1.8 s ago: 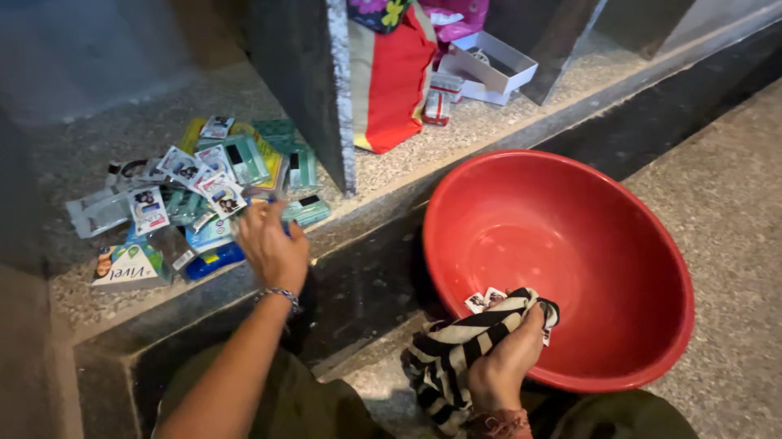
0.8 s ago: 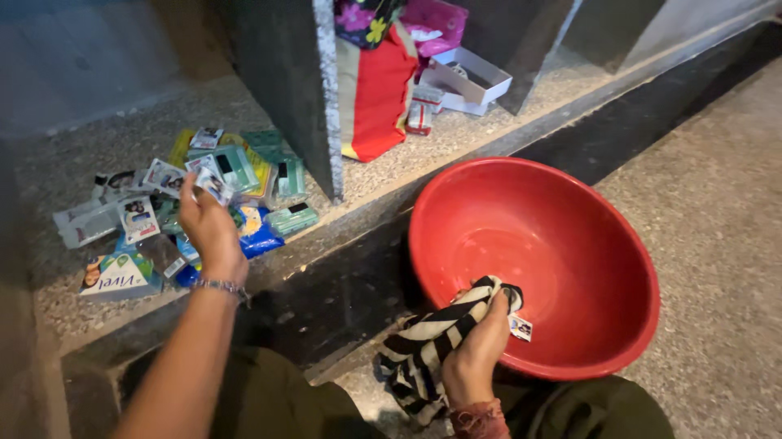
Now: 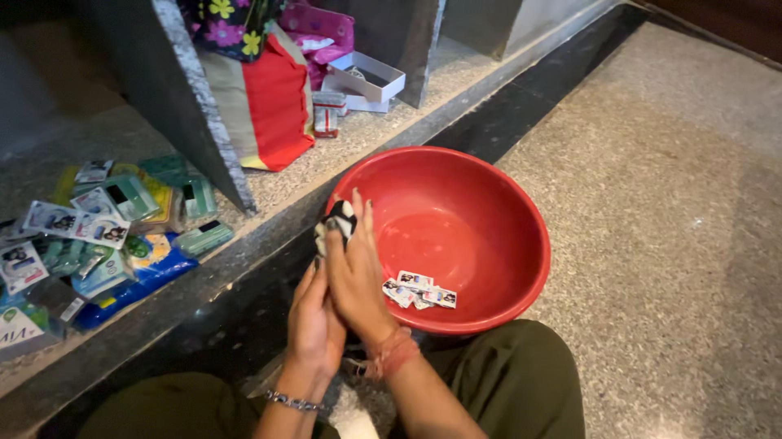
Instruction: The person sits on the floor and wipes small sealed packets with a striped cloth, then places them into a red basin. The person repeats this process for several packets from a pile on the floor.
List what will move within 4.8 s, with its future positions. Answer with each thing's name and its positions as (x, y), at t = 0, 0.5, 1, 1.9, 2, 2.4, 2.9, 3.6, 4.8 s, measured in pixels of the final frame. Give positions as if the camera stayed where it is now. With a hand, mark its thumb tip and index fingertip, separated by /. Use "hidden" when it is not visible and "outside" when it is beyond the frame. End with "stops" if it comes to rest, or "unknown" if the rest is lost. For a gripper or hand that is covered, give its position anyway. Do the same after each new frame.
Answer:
black and white striped cloth: (337, 226) (332, 240) (328, 253) (346, 291) (358, 279) (348, 272) (361, 225) (370, 283) (355, 252)
small white shampoo sachet: hidden hidden hidden (272, 265) (285, 276) (288, 249) (333, 255) (348, 254) (329, 284)
left hand: (320, 262)/(337, 239) (309, 253)/(339, 235) (308, 251)/(344, 230) (261, 243)/(272, 236) (279, 254)/(290, 249) (273, 253)/(286, 231) (317, 249)/(334, 223) (319, 245)/(340, 230) (304, 263)/(336, 248)
right hand: (336, 231)/(343, 202) (326, 256)/(327, 224) (333, 258)/(341, 211) (369, 281)/(359, 267) (388, 260)/(371, 230) (356, 248)/(356, 218) (353, 237)/(358, 223) (382, 244)/(369, 236) (357, 281)/(354, 261)

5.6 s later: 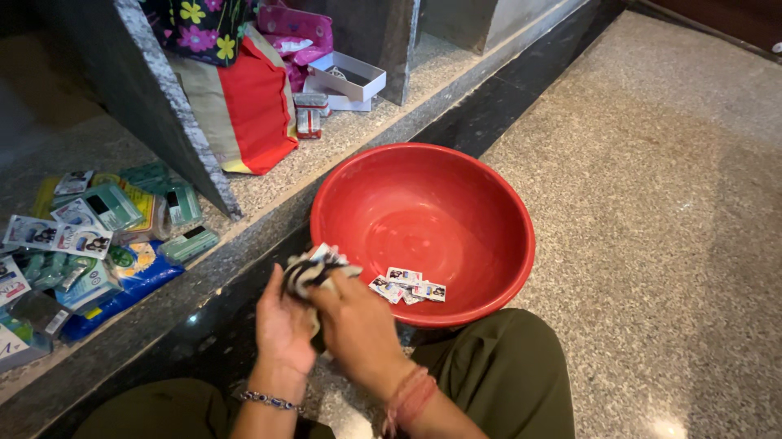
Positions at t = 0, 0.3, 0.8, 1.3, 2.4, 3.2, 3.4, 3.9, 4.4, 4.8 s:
black and white striped cloth: (313, 276) (294, 289) (321, 329) (346, 312) (312, 275) (334, 258) (312, 277) (344, 265) (479, 265) (476, 269)
small white shampoo sachet: (323, 256) (316, 259) (332, 269) (289, 294) (291, 286) (302, 277) (305, 256) (321, 275) (385, 259) (399, 279)
left hand: (274, 261)/(306, 249) (266, 255)/(300, 251) (272, 268)/(324, 251) (259, 265)/(299, 252) (266, 261)/(309, 246) (275, 254)/(314, 243) (275, 254)/(317, 243) (302, 249)/(331, 245) (389, 271)/(391, 252) (393, 284)/(394, 277)
right hand: (323, 308)/(306, 289) (313, 315)/(300, 292) (319, 307)/(300, 289) (348, 280)/(332, 266) (323, 309)/(308, 288) (338, 293)/(323, 274) (326, 313)/(311, 295) (355, 293)/(344, 275) (493, 242)/(487, 229) (493, 244)/(487, 233)

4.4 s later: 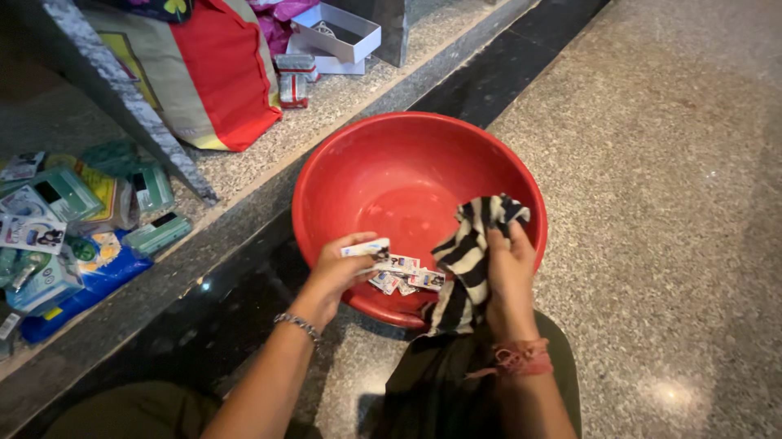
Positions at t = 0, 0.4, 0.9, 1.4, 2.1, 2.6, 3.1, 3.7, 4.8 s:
black and white striped cloth: (474, 256) (472, 258) (458, 253) (409, 265) (280, 273) (254, 273) (256, 276) (263, 284) (259, 257)
small white shampoo sachet: (365, 250) (389, 267) (398, 276) stops
strip of white shampoo sachets: (24, 233) (24, 233) (24, 233) (24, 233) outside outside outside outside (221, 285)
left hand: (373, 260)/(377, 238) (384, 269)/(386, 260) (368, 251)/(375, 248) (224, 233)/(226, 218) (41, 246)/outside (35, 236)/outside (41, 247)/(4, 238) (27, 244)/(31, 251) (199, 282)/(227, 250)
right hand: (491, 229)/(486, 213) (493, 230)/(486, 217) (477, 226)/(469, 212) (422, 231)/(414, 219) (283, 241)/(278, 230) (254, 242)/(249, 230) (255, 245)/(251, 231) (263, 250)/(258, 235) (258, 290)/(262, 265)

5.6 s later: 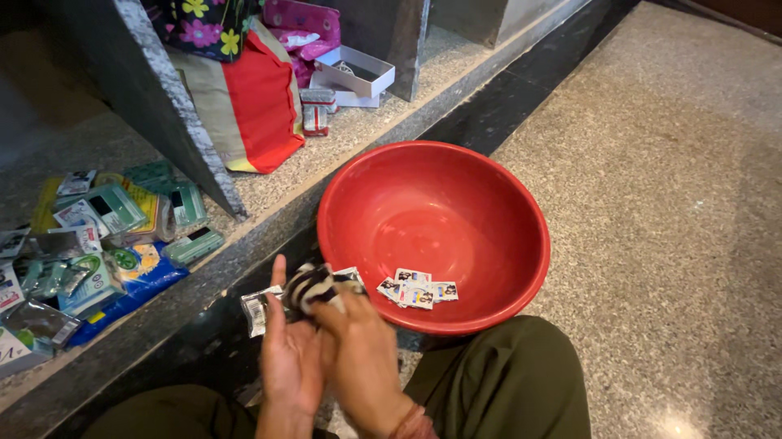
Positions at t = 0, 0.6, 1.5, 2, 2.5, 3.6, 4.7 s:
black and white striped cloth: (313, 289) (338, 284) (353, 314) (349, 286) (322, 279) (317, 286) (350, 330)
strip of white shampoo sachets: (287, 301) (295, 302) (331, 305) (299, 305) (292, 293) (287, 284) (322, 281)
left hand: (266, 296)/(280, 259) (282, 293)/(291, 259) (310, 287)/(328, 276) (296, 301)/(219, 298) (301, 295)/(290, 262) (281, 282)/(301, 254) (310, 277)/(320, 271)
right hand: (328, 330)/(316, 304) (348, 322)/(340, 296) (361, 298)/(358, 279) (354, 308)/(349, 291) (326, 327)/(319, 305) (317, 337)/(308, 311) (349, 295)/(345, 283)

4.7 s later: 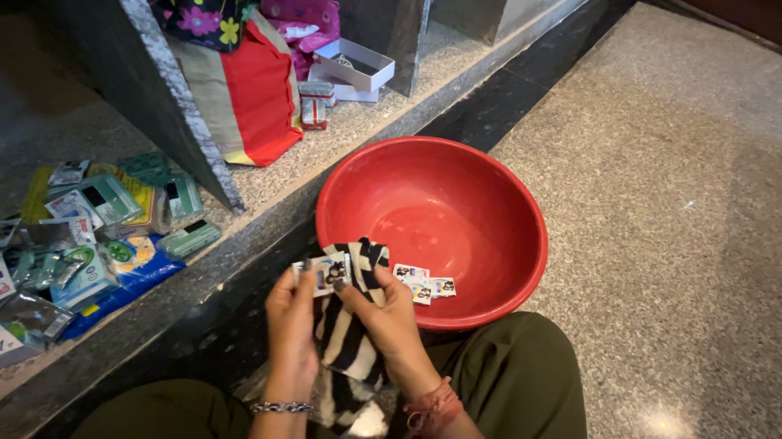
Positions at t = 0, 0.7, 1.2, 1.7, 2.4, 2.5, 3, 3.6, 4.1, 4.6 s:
black and white striped cloth: (351, 323) (331, 267) (389, 325) (480, 283) (476, 279) (471, 281) (467, 277) (467, 279) (442, 280) (402, 280)
strip of white shampoo sachets: (323, 274) (322, 311) (357, 282) (403, 281) (407, 278) (412, 279) (416, 282) (413, 280) (388, 274) (388, 274)
left hand: (310, 270)/(320, 264) (297, 275)/(325, 261) (348, 259)/(357, 255) (386, 263)/(388, 263) (393, 287)/(389, 280) (393, 283)/(396, 277) (398, 284)/(406, 265) (390, 272)/(401, 260) (322, 237)/(332, 214) (161, 244)/(137, 214)
right hand: (350, 288)/(346, 276) (344, 316)/(331, 294) (418, 280)/(410, 283) (506, 264)/(499, 246) (500, 262)/(492, 245) (498, 262)/(488, 245) (490, 262)/(483, 244) (490, 261)/(482, 245) (465, 261)/(456, 239) (424, 257)/(413, 239)

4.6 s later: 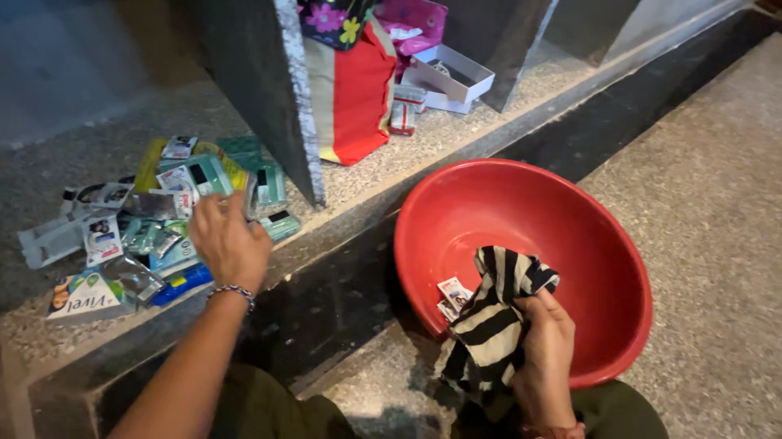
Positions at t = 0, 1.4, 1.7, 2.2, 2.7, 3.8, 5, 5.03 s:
black and white striped cloth: (491, 320) (446, 305) (449, 309) (481, 331) (501, 351) (466, 309) (467, 300) (469, 298)
white and silver shampoo sachet: (177, 183) (184, 191) (191, 200) (288, 214) (345, 262) (424, 330) (437, 333) (437, 331)
left hand: (256, 229)/(240, 196) (174, 208)/(173, 202) (161, 194)/(158, 185) (285, 205)/(274, 201) (337, 252)/(327, 247) (426, 301)/(444, 282) (418, 303)/(450, 282) (417, 302)/(448, 281)
right hand: (521, 301)/(512, 278) (468, 287)/(457, 271) (472, 290)/(462, 272) (507, 312)/(496, 290) (526, 335)/(517, 313) (461, 355)/(456, 338) (459, 338)/(453, 322) (458, 342)/(452, 326)

